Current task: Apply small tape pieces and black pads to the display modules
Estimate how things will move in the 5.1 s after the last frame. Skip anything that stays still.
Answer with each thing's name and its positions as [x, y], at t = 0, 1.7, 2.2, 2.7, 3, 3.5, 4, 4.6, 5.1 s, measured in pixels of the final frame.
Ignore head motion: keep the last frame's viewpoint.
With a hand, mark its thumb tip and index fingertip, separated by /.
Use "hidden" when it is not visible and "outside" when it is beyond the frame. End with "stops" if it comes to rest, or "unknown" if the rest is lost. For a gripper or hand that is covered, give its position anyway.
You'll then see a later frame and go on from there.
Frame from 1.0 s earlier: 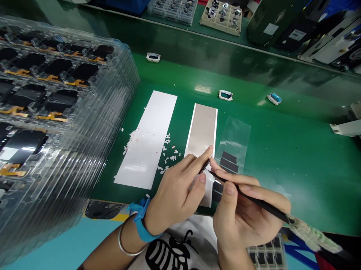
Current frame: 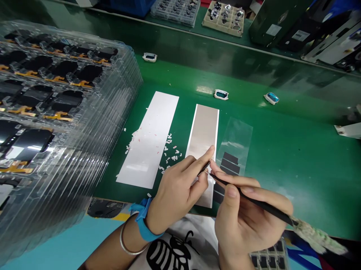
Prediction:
black tweezers with taped grip: [272, 210] hidden [210, 181] [194, 180] [200, 162] [212, 163] [191, 168] [205, 136] [206, 145]
display module with orange flex cable: [203, 170] outside stops
display module with orange flex cable: hidden hidden [176, 157] [174, 157] [171, 156] [161, 148] [167, 152] [166, 152] [169, 154]

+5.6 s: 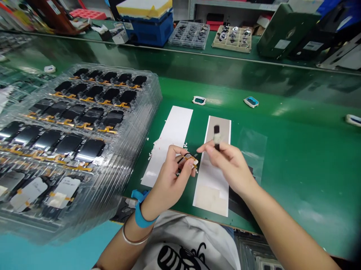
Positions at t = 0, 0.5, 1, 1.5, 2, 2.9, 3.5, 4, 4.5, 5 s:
black tweezers with taped grip: [217, 141] [276, 199] [270, 198] [265, 198] [315, 220] [295, 216] [298, 220] [312, 180] [307, 178] [353, 242]
display module with orange flex cable: [188, 161] [208, 190] [213, 190] [219, 189] [225, 189] [226, 185] [223, 183] [235, 193] [237, 197] [234, 188]
small beige tape piece: hidden hidden hidden [217, 192] [248, 187] [227, 188] [225, 185] hidden hidden hidden
small black pad: hidden hidden hidden hidden hidden hidden hidden [252, 169] [252, 170] [250, 189]
left hand: [192, 159]/[188, 159] [209, 190]/[216, 189] [211, 211]/[212, 215] [214, 224]/[218, 225] [226, 183]/[227, 184] [225, 179]/[228, 180] [224, 178]/[224, 178] [236, 197]/[240, 197] [237, 200]/[242, 200] [235, 192]/[247, 180]
right hand: [206, 145]/[200, 152] [250, 191]/[251, 190] [246, 190]/[248, 191] [240, 190]/[243, 192] [291, 199]/[301, 208] [263, 196]/[274, 204] [267, 198]/[278, 205] [282, 172]/[288, 174] [276, 170]/[281, 173] [290, 209]/[320, 218]

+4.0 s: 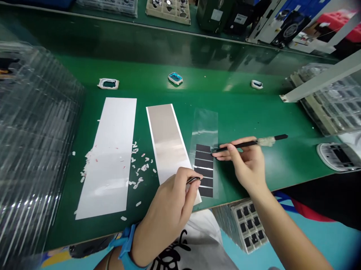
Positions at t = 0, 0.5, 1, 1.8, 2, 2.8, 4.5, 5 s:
black tweezers with taped grip: [249, 143] [246, 143] [275, 197] [253, 208] [251, 206] [250, 206] hidden hidden
display module with orange flex cable: [193, 180] [197, 182] [190, 177] [184, 176] [184, 175] [185, 174] hidden hidden
small black pad: [208, 149] [208, 149] [198, 176] hidden hidden hidden hidden hidden
left hand: [195, 183]/[199, 181] [198, 185]/[202, 183] [191, 180]/[201, 164] [186, 182]/[194, 152] [185, 182]/[193, 152] [184, 180]/[194, 150] unknown
right hand: [229, 144]/[234, 143] [225, 144]/[230, 144] [233, 183]/[252, 186] [211, 188]/[227, 194] [210, 185]/[223, 190] [210, 186]/[225, 192] unknown

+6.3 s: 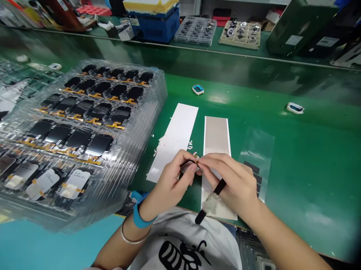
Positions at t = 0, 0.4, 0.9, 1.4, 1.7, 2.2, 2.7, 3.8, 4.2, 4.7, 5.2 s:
black tweezers with taped grip: [217, 192] [215, 178] [227, 156] [226, 172] [245, 154] [268, 209] [267, 204] [281, 209] [280, 207] [314, 217] [318, 181]
display module with orange flex cable: [190, 164] [189, 165] [189, 166] [189, 165] [191, 164] [210, 213] hidden [216, 182] [217, 182] [213, 184] [243, 198]
small beige tape piece: hidden hidden hidden hidden hidden hidden [213, 198] [218, 184] [218, 184] hidden hidden
left hand: [196, 164]/[197, 166] [195, 165]/[197, 166] [192, 163]/[188, 165] [194, 163]/[189, 163] [192, 161]/[191, 165] [208, 215]/[216, 214] [208, 225]/[212, 229] [216, 175]/[220, 176] [215, 173]/[219, 177] [221, 178]/[214, 179] [249, 202]/[249, 204]
right hand: [205, 165]/[199, 163] [205, 157]/[202, 161] [194, 161]/[194, 168] [196, 164]/[194, 166] [227, 154]/[218, 166] [238, 198]/[236, 201] [239, 195]/[235, 199] [254, 192]/[263, 197] [255, 190]/[262, 197] [286, 192]/[297, 199] [283, 169]/[291, 173]

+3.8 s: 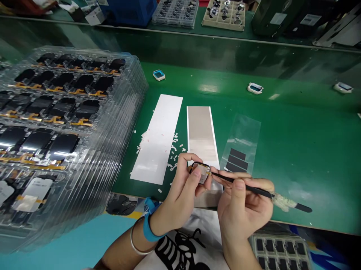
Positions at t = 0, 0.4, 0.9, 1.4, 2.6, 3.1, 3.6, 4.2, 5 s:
black tweezers with taped grip: [262, 192] [261, 191] [292, 196] [298, 160] [322, 238] [303, 225] [293, 219] [294, 215] [296, 216]
display module with orange flex cable: [200, 173] [201, 172] [197, 175] [229, 185] [210, 171] [210, 170] [212, 168] stops
small black pad: hidden hidden hidden [245, 156] [218, 180] hidden hidden hidden hidden
left hand: [199, 165]/[204, 166] [199, 164]/[204, 167] [205, 168]/[199, 170] [234, 188]/[235, 190] [216, 173]/[233, 157] [217, 174]/[225, 142] [214, 173]/[223, 142] [214, 172]/[221, 141] [213, 172]/[223, 143]
right hand: [237, 178]/[245, 182] [237, 176]/[245, 182] [267, 175]/[277, 180] [266, 152]/[275, 155] [247, 198]/[285, 212] [241, 188]/[270, 200] [240, 184]/[265, 197] [240, 183]/[265, 193] [243, 186]/[268, 197]

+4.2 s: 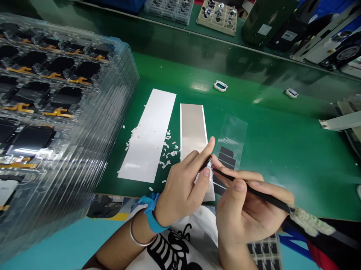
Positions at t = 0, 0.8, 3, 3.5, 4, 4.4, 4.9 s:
black tweezers with taped grip: [278, 203] [279, 204] hidden hidden [257, 163] [197, 175] [186, 171]
display module with orange flex cable: [205, 164] [207, 164] hidden hidden outside stops
display module with orange flex cable: hidden hidden [8, 121] outside [155, 156] [172, 152] [171, 155]

